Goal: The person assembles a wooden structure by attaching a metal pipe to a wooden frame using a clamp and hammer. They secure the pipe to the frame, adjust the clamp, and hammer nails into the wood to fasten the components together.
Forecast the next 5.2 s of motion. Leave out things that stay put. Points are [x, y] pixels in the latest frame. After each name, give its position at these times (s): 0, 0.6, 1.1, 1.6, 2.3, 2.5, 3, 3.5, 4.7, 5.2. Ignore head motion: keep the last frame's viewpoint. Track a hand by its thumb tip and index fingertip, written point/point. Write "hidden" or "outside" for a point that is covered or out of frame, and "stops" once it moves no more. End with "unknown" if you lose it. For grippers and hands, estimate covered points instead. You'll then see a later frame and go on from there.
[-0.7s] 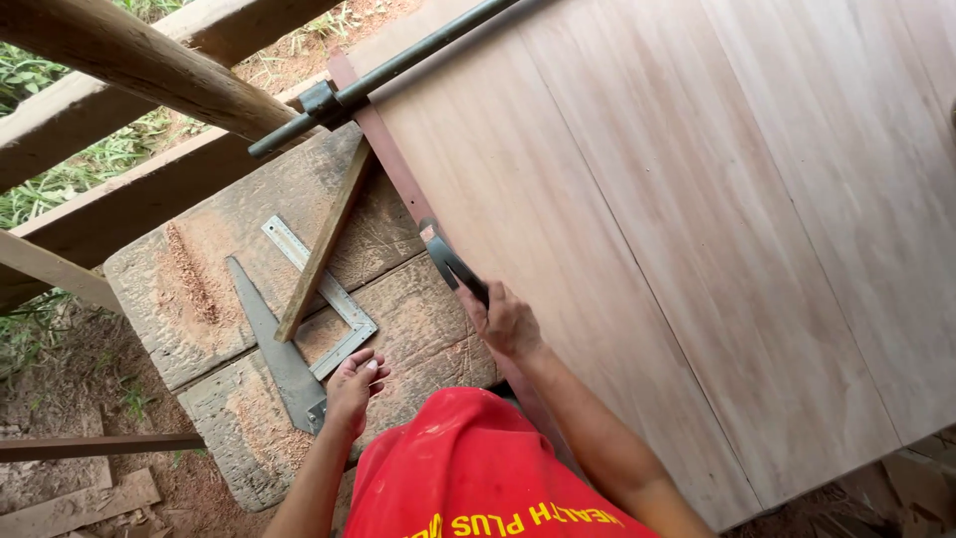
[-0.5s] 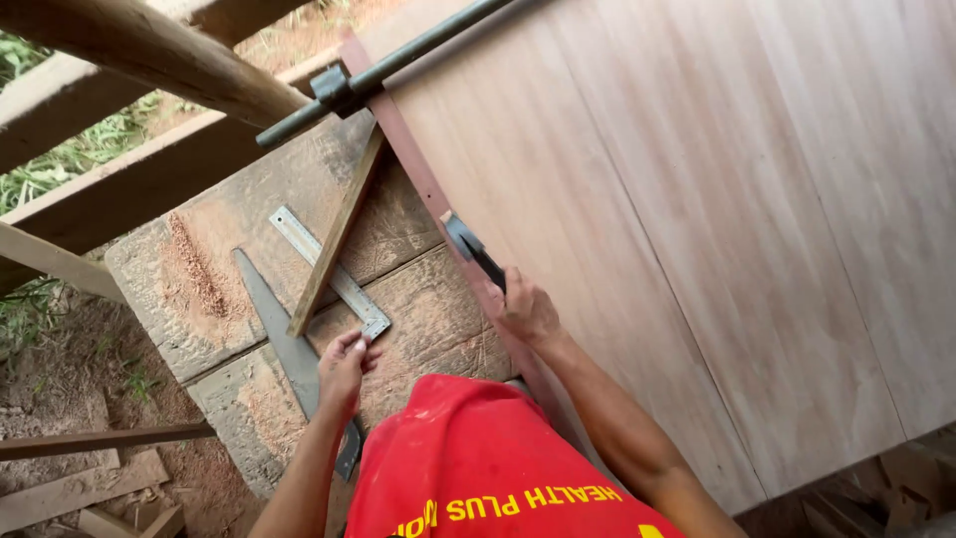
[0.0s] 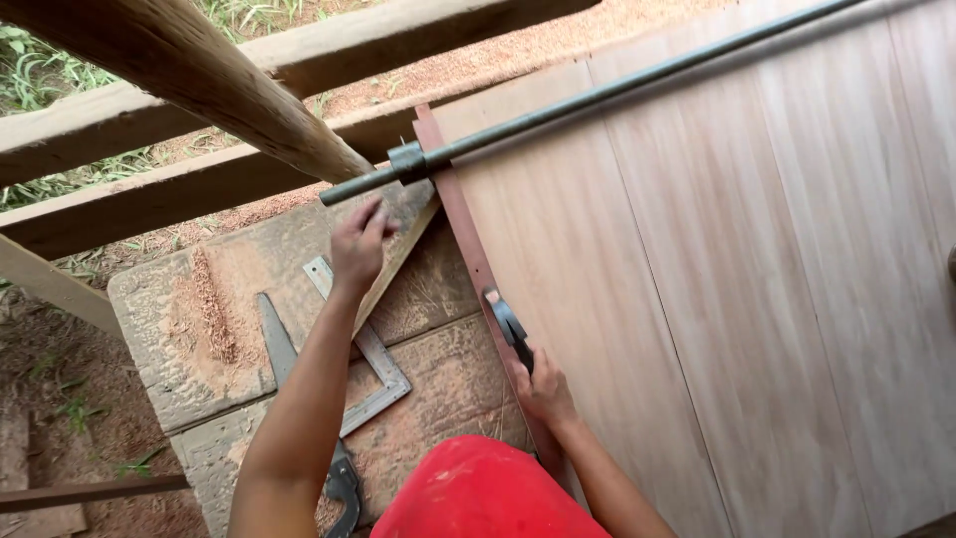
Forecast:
claw hammer with black handle: [514, 333] [520, 338] [519, 337] [529, 340] [488, 186] [477, 195] [493, 180] [482, 183] stops
left hand: [381, 214]/[382, 199] [429, 130]/[431, 128] [429, 132]/[434, 125] [430, 130]/[437, 122] [430, 141]/[440, 131] [432, 140]/[441, 131] [407, 133]/[411, 107] [456, 210]/[400, 196] [469, 205]/[431, 186] [469, 208]/[432, 191]
right hand: [518, 360]/[527, 346] [523, 365]/[532, 352] [521, 365]/[530, 353] [521, 353]/[529, 340] [491, 239]/[495, 243] [487, 238]/[495, 238] [498, 234]/[500, 238] [493, 227]/[501, 228] [488, 223]/[498, 234] [488, 229]/[499, 238]

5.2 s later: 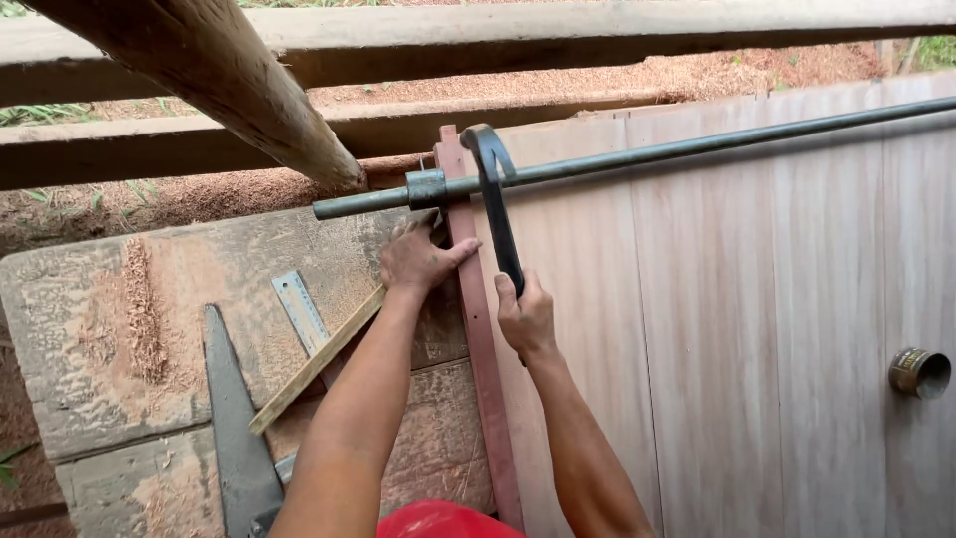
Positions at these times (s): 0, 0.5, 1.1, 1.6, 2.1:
claw hammer with black handle: [500, 224] [558, 242] [521, 266] [512, 276] [520, 243]
left hand: [480, 238]/[437, 207] [481, 235]/[435, 213] [479, 229]/[430, 201] [475, 233]/[431, 196] [474, 241]/[420, 226]
right hand: [500, 269]/[508, 277] [534, 315]/[532, 309] [518, 321]/[526, 313] [512, 321]/[522, 309] [522, 293]/[524, 290]

